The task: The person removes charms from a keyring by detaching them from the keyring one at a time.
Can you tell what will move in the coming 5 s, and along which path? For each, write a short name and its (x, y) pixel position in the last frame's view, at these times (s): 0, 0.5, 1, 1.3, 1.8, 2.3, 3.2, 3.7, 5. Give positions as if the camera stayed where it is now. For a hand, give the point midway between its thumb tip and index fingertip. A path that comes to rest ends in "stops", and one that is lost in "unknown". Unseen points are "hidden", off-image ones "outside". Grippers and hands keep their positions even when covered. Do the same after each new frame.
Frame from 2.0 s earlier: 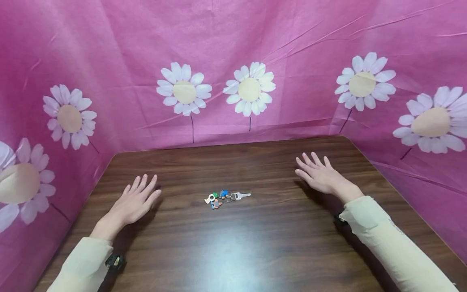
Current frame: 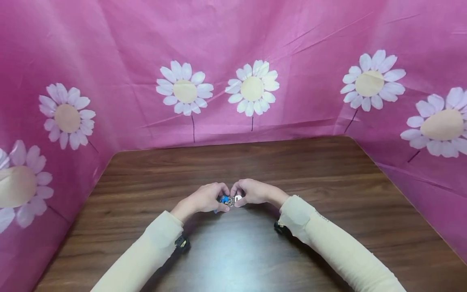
keyring with silver key and colorful charms: (230, 200) (230, 204) (229, 204) (231, 199) (234, 193) (234, 194) (235, 192) (235, 192) (239, 193)
left hand: (233, 204) (232, 208) (231, 208) (232, 206) (238, 198) (239, 199) (238, 197) stops
right hand: (239, 203) (239, 209) (241, 210) (242, 206) (245, 199) (243, 196) (243, 192) (243, 192) (242, 188)

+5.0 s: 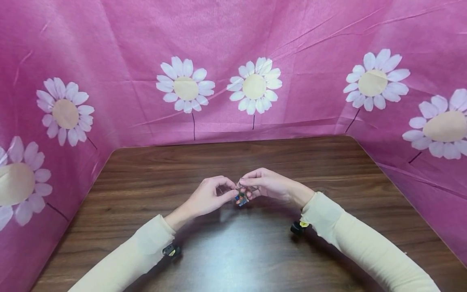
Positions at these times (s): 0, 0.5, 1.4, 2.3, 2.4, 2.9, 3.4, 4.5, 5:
keyring with silver key and colorful charms: (241, 193) (237, 192) (239, 194) (239, 193) (238, 193) (240, 194) (240, 191) (237, 183) (241, 186)
left hand: (242, 193) (238, 188) (239, 194) (238, 193) (238, 193) (239, 191) (241, 192) (238, 179) (242, 181)

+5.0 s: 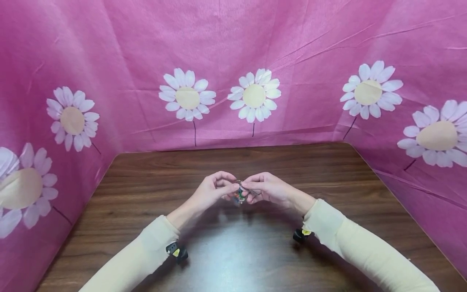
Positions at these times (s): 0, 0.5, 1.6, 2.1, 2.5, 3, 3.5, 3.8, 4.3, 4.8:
keyring with silver key and colorful charms: (240, 191) (240, 190) (241, 194) (240, 198) (241, 200) (240, 195) (240, 201) (240, 196) (240, 199) (241, 203)
left hand: (241, 186) (242, 189) (242, 192) (241, 199) (242, 200) (241, 197) stops
right hand: (245, 189) (245, 191) (247, 197) (246, 199) (247, 202) (246, 196) (246, 204) (245, 199) stops

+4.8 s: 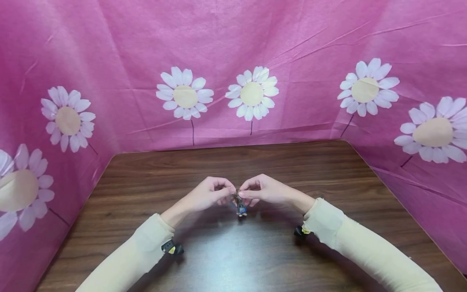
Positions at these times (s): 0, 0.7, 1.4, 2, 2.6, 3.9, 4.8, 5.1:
small orange and blue figure charm: hidden hidden (233, 205) (233, 206) (235, 213) (233, 215) (234, 219) (227, 215)
left hand: (239, 195) (239, 197) (241, 195) (242, 200) (243, 205) (240, 208) (238, 213) (229, 209)
right hand: (243, 198) (245, 196) (245, 190) (244, 191) (247, 197) (251, 208) (249, 194) (251, 188)

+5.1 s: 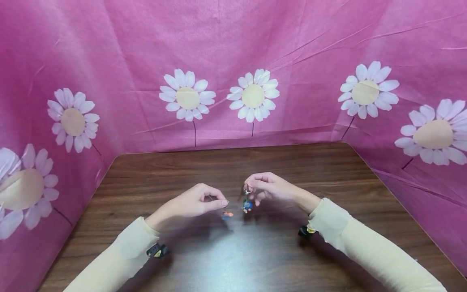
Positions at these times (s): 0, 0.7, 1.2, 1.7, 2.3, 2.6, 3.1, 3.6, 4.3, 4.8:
keyring with silver key and colorful charms: (247, 200) (256, 198) (255, 200) (254, 200) (253, 199) (252, 199) (245, 194) (241, 192) stops
small orange and blue figure charm: (228, 215) (200, 204) (187, 194) (179, 188) stops
left hand: (231, 209) (205, 192) (189, 180) (178, 177) (176, 176) (181, 174) (218, 189) (241, 197) stops
right hand: (252, 188) (262, 184) (260, 186) (259, 186) (257, 185) (257, 184) (252, 181) stops

